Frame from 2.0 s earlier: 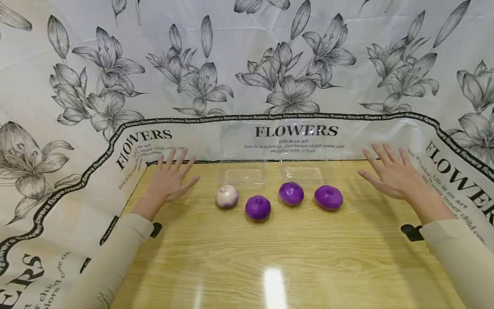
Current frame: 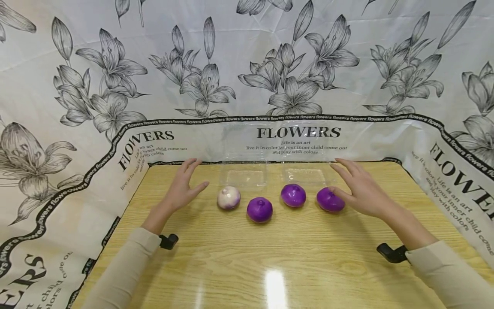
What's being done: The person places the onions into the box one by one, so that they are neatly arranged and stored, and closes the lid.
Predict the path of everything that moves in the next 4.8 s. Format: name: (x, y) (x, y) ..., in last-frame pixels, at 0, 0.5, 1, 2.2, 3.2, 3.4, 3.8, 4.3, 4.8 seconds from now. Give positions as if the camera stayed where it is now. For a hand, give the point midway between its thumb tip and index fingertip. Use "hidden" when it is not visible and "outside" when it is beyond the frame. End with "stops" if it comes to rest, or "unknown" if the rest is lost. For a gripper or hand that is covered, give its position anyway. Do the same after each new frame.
left hand: (213, 171) (216, 170) (217, 169) (220, 168) (226, 173) stops
right hand: (336, 176) (323, 179) (311, 183) (287, 192) (269, 203) (268, 204) (267, 205) (268, 206) (269, 199)

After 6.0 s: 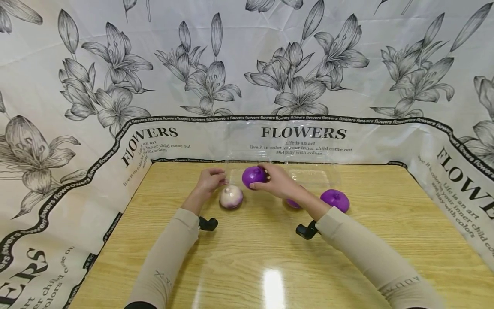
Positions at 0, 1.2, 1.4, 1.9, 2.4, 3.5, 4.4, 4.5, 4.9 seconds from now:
purple onion: (255, 178) (246, 171) (246, 170) (243, 169) (242, 171) stops
right hand: (261, 175) (252, 169) (252, 168) (250, 167) (248, 168) (245, 171) (248, 166) (249, 166) (251, 171)

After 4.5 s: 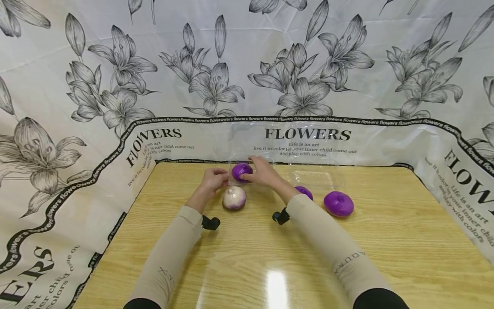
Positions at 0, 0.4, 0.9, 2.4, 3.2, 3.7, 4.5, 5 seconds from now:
white onion with purple tinge: (234, 198) (234, 198) (234, 198) (234, 197) (242, 196) (252, 186) (265, 170) (266, 168)
right hand: (253, 167) (254, 172) (252, 184) (240, 197) (248, 195) (259, 185) (272, 168) (272, 168)

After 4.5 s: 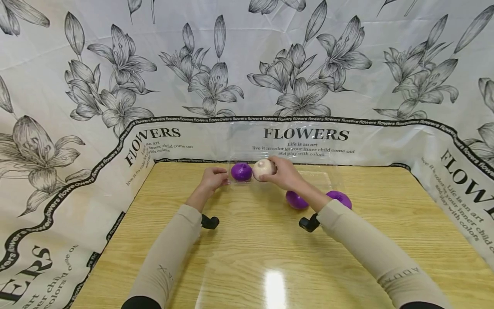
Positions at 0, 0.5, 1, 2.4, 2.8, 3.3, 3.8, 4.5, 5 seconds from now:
right hand: (271, 168) (271, 168) (271, 166) (267, 172) (267, 173) (269, 167) (279, 146) (282, 133) (282, 135)

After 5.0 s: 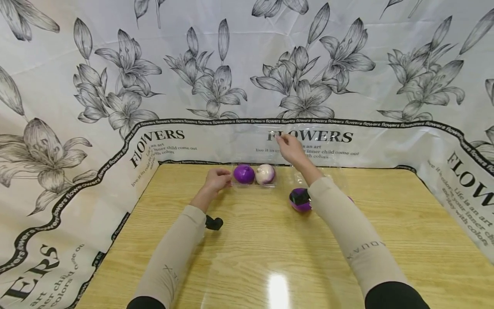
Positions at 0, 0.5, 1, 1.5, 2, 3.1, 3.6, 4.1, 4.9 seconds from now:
right hand: (285, 137) (287, 142) (287, 147) (287, 155) (286, 166) (286, 173) (285, 174) (286, 176) (285, 179)

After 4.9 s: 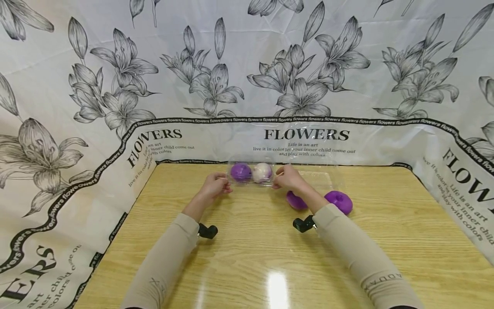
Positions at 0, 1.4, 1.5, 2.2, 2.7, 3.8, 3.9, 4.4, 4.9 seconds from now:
left hand: (235, 177) (232, 175) (232, 175) (248, 173) (271, 171) (298, 174) stops
right hand: (282, 177) (287, 172) (289, 172) (308, 175) (323, 178) (349, 202) (349, 201) (348, 202) (345, 201)

